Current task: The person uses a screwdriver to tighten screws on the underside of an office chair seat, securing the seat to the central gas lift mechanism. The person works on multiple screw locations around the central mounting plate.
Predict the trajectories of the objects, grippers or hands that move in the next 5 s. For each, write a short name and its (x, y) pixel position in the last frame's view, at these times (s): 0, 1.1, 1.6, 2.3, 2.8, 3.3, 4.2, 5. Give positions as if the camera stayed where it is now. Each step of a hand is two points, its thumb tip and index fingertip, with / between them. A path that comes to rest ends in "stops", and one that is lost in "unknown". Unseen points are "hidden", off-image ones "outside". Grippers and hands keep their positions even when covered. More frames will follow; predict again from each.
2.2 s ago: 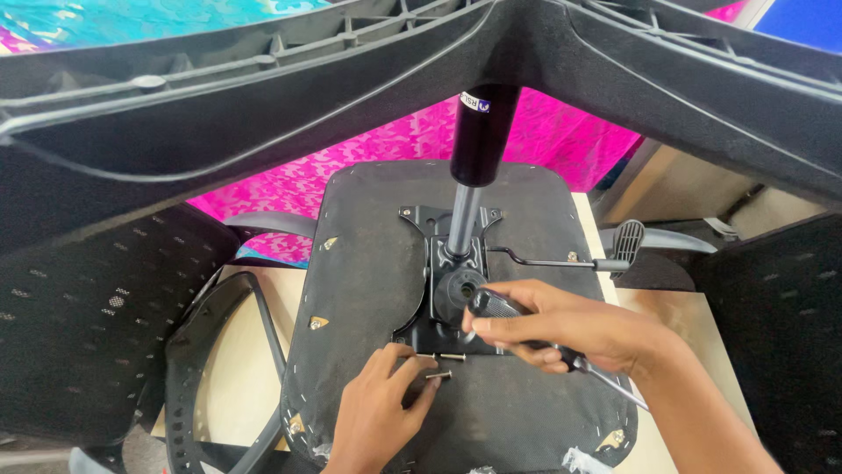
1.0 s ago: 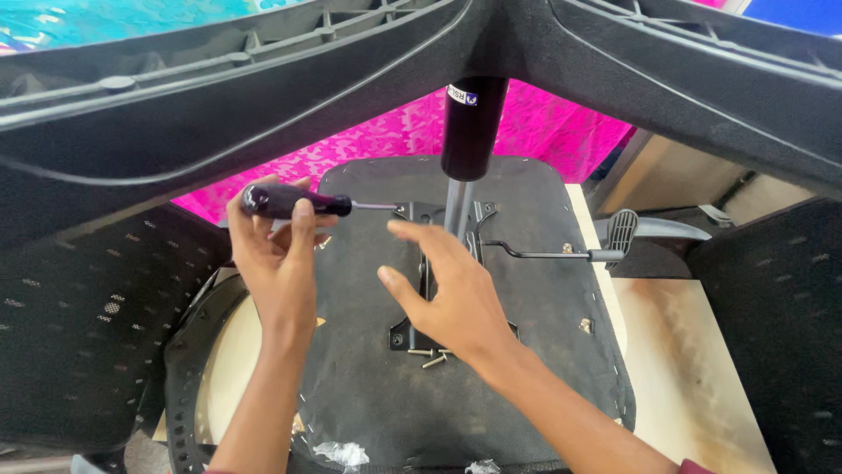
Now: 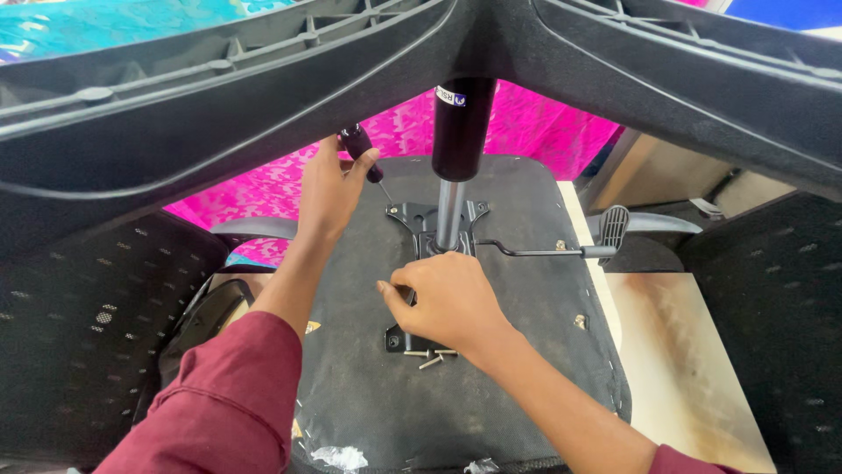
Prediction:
left hand: (376, 150)/(353, 135) (391, 143)/(371, 122) (387, 131)/(371, 127) (375, 123)/(375, 114) (379, 129)/(370, 113) (381, 126)/(373, 115) (374, 121)/(369, 114) (396, 128)/(372, 128)
right hand: (382, 289)/(398, 293) (384, 288)/(402, 302) (383, 291)/(406, 306) stops

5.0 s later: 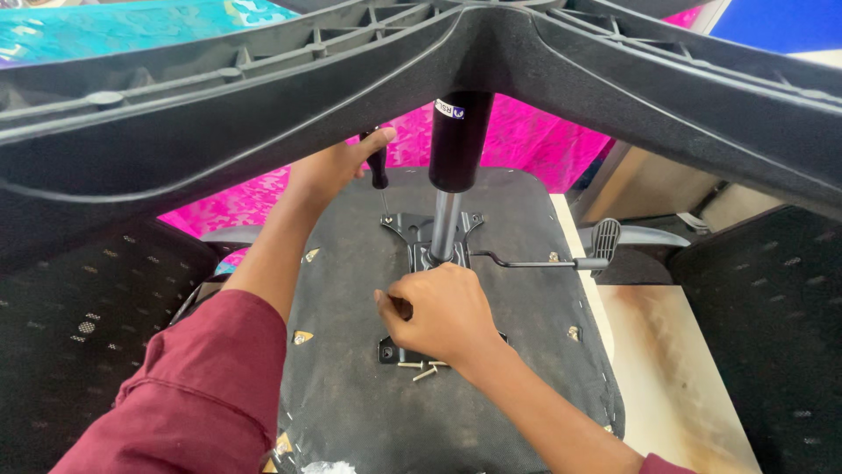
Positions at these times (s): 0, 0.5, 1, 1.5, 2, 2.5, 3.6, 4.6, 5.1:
left hand: (393, 139)/(369, 138) (376, 129)/(372, 116) (387, 134)/(374, 124) (375, 129)/(377, 130) (367, 128)/(376, 126) (372, 126)/(380, 120) (373, 121)/(380, 126) (371, 123)/(375, 129) (378, 130)/(379, 133)

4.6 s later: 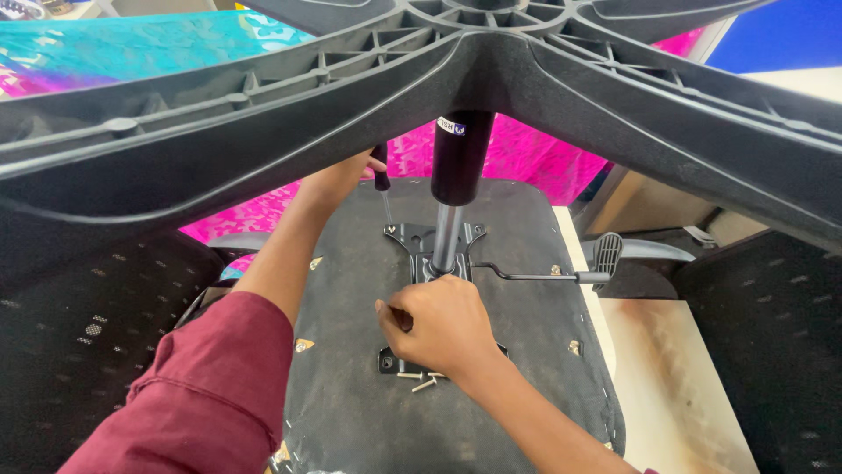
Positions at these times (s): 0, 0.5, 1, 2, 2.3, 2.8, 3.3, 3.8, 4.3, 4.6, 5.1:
left hand: (377, 133)/(381, 138) (384, 139)/(384, 142) (385, 136)/(389, 138) (395, 139)/(395, 136) (398, 140)/(389, 143) (381, 145)/(383, 145) (374, 147)/(381, 151) (380, 142)/(383, 145) (374, 140)/(385, 137) stops

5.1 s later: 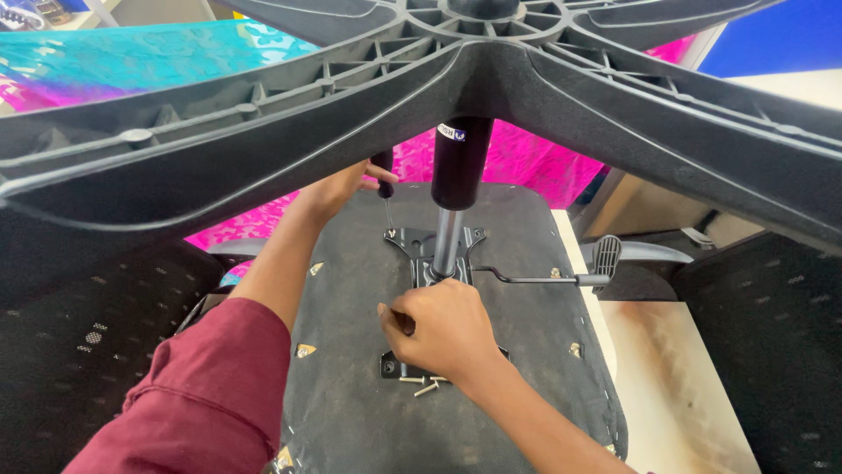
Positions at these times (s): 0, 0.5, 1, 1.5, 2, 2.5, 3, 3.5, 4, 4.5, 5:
left hand: (376, 142)/(386, 139) (387, 143)/(391, 142) (395, 145)/(391, 142) (398, 150)/(392, 147) (397, 150)/(389, 151) (394, 145)/(396, 142) (395, 142)/(398, 140) (396, 158)/(386, 154) (397, 153)/(388, 155) (397, 156)/(383, 154) (403, 156)/(388, 154)

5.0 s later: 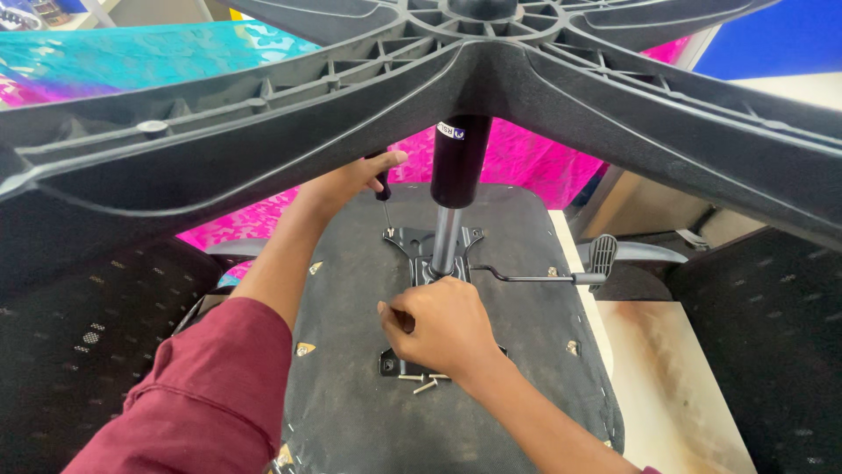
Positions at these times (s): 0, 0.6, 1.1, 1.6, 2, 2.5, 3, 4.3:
left hand: (401, 157)/(386, 156) (387, 146)/(382, 137) (388, 138)/(386, 126) (397, 148)/(388, 114) (400, 143)/(392, 115) (394, 137)/(383, 117) (394, 140)/(385, 127) (382, 129)/(378, 117)

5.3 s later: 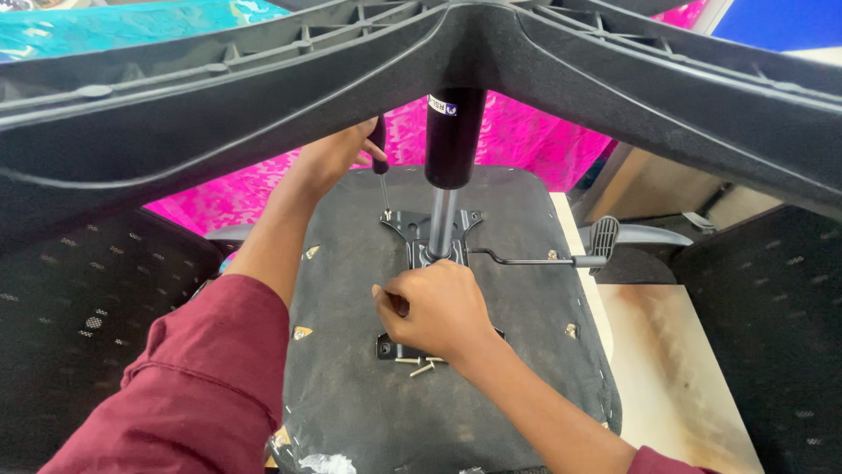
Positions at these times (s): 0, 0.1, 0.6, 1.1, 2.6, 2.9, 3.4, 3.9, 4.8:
left hand: (376, 109)/(380, 110) (374, 109)/(375, 116) (378, 107)/(380, 110) (377, 105)/(374, 101) (375, 121)/(377, 123) (383, 127)/(376, 129) (380, 128)/(368, 120) (382, 124)/(380, 127) (373, 109)/(367, 110)

